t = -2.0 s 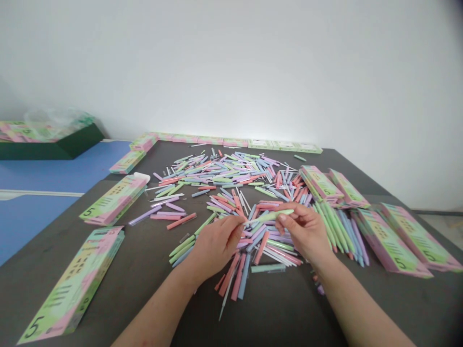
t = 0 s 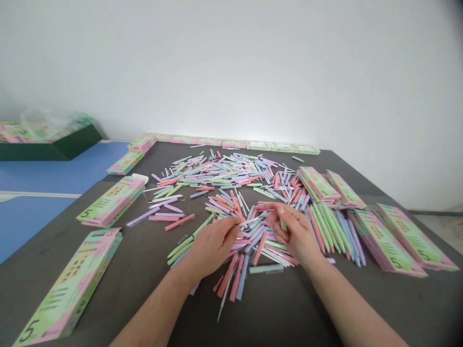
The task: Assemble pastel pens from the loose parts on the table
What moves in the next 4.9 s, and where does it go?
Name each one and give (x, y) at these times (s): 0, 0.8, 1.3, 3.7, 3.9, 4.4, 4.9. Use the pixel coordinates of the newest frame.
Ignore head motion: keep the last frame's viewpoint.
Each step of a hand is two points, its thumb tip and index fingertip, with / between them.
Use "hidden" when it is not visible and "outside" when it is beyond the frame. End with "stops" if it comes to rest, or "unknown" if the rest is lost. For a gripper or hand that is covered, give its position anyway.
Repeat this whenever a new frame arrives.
green pen barrel: (283, 224) hidden hidden (254, 222) (258, 219) (263, 216) (255, 229)
white pen refill: (250, 221) (250, 220) (256, 223) hidden (239, 223) stops
left hand: (237, 228)/(242, 227) (237, 228)/(241, 227) (240, 236)/(248, 227) (237, 222)/(241, 220) (239, 222)/(242, 220) (246, 223)/(246, 221) (242, 226)/(247, 224)
right hand: (277, 209)/(265, 208) (265, 222)/(258, 210) (270, 216)/(264, 216) (260, 223)/(258, 217) (266, 218)/(263, 213) (272, 209)/(270, 212) (260, 230)/(258, 225)

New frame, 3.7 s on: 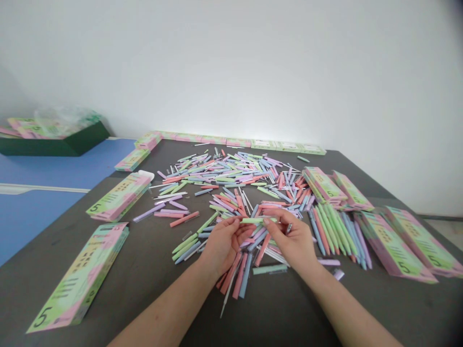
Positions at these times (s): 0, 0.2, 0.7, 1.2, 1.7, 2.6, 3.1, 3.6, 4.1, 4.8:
green pen barrel: (259, 221) (263, 218) (268, 215) (260, 228) (269, 221) (257, 254) (266, 249) (266, 248) (265, 251) (262, 254)
white pen refill: hidden (243, 222) (250, 221) (247, 221) (245, 222) (250, 223) (251, 222) (252, 222) (251, 223) (256, 223)
left hand: (242, 220)/(245, 218) (243, 220)/(247, 219) (252, 221)/(251, 219) (247, 225)/(251, 223) (242, 220)/(247, 220) (247, 221)/(254, 217) (246, 218)/(249, 221) (246, 218)/(248, 222) (245, 219)/(249, 221) (253, 228)/(262, 225)
right hand: (265, 222)/(263, 216) (271, 217)/(268, 212) (278, 208)/(275, 212) (265, 228)/(263, 224) (279, 211)/(275, 215) (254, 228)/(252, 234) (263, 224)/(261, 228) (263, 225)/(259, 228) (262, 226)/(258, 229) (260, 228)/(257, 231)

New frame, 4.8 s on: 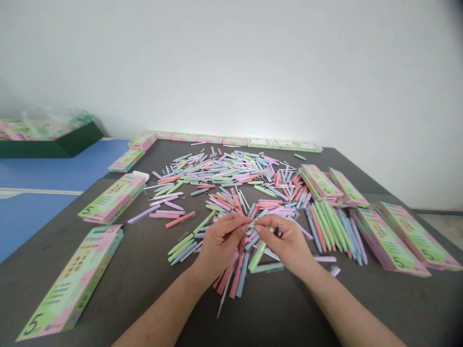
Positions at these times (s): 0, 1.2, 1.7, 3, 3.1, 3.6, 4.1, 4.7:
green pen barrel: (258, 254) (272, 218) (264, 221) (250, 222) (250, 221) (246, 218) (236, 215) (240, 227)
white pen refill: (252, 223) (243, 220) (247, 224) (272, 260) (272, 260) (270, 262) (265, 234) (278, 224)
left hand: (248, 227)/(257, 225) (242, 222)/(243, 216) (246, 225)/(251, 222) (239, 222)/(234, 218) (239, 222)/(234, 217) (239, 224)/(238, 212) (238, 217)/(238, 218) (242, 219)/(245, 226)
right hand: (256, 227)/(253, 230) (280, 203)/(274, 212) (275, 207)/(268, 215) (261, 224)/(256, 220) (261, 224)/(255, 220) (259, 222)/(253, 219) (266, 216)/(262, 213) (287, 201)/(282, 205)

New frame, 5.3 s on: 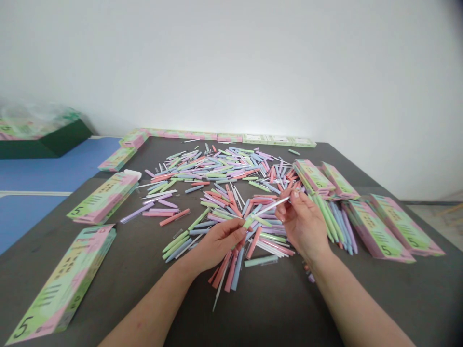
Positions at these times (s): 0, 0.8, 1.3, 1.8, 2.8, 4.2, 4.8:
green pen barrel: (247, 224) (248, 226) (250, 225) (272, 202) (271, 211) (266, 210) (259, 215)
white pen refill: (271, 206) (259, 214) (258, 217) hidden hidden hidden hidden
left hand: (247, 231)/(245, 243) (249, 231)/(246, 242) (252, 233)/(248, 243) (244, 224)/(248, 217) (242, 226)/(245, 219) (246, 231)/(253, 226) (243, 231)/(253, 227)
right hand: (290, 192)/(285, 200) (265, 208)/(257, 204) (263, 210)/(261, 213) (276, 199)/(265, 198) (273, 204)/(269, 205) (271, 210)/(267, 204) (261, 220)/(263, 213)

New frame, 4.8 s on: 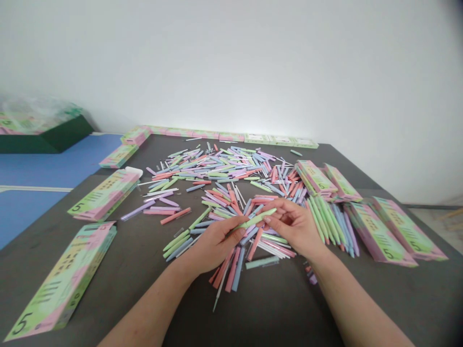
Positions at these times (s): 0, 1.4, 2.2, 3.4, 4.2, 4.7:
green pen barrel: (261, 216) (257, 219) (255, 222) (251, 223) (251, 220) (251, 213)
green pen tip section: (243, 225) (240, 225) (239, 227) (237, 227) (234, 222) (228, 214)
left hand: (245, 231)/(255, 227) (240, 231)/(247, 225) (239, 231)/(245, 226) (238, 230)/(244, 225) (238, 227)/(240, 216) (225, 210)/(226, 220)
right hand: (264, 220)/(266, 214) (261, 227)/(257, 212) (260, 225)/(257, 221) (257, 224)/(256, 229) (258, 221)/(256, 219) (262, 217)/(262, 214)

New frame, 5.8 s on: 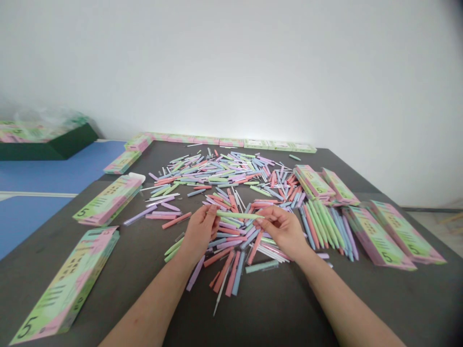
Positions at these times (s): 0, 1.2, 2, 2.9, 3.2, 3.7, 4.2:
green pen barrel: (247, 216) (237, 216) (235, 217) (305, 212) (311, 217) hidden hidden
green pen tip section: (222, 213) (212, 206) (212, 207) (297, 191) hidden hidden hidden
left hand: (221, 205)/(222, 211) (214, 203)/(211, 202) (218, 206)/(215, 205) (254, 230)/(256, 214) (243, 226)/(243, 213) (231, 220)/(232, 209) (224, 219)/(228, 210)
right hand: (256, 220)/(258, 218) (251, 225)/(250, 220) (250, 224)/(252, 223) (308, 215)/(307, 222) (313, 230)/(313, 237) (310, 232)/(313, 231) (266, 214)/(255, 214)

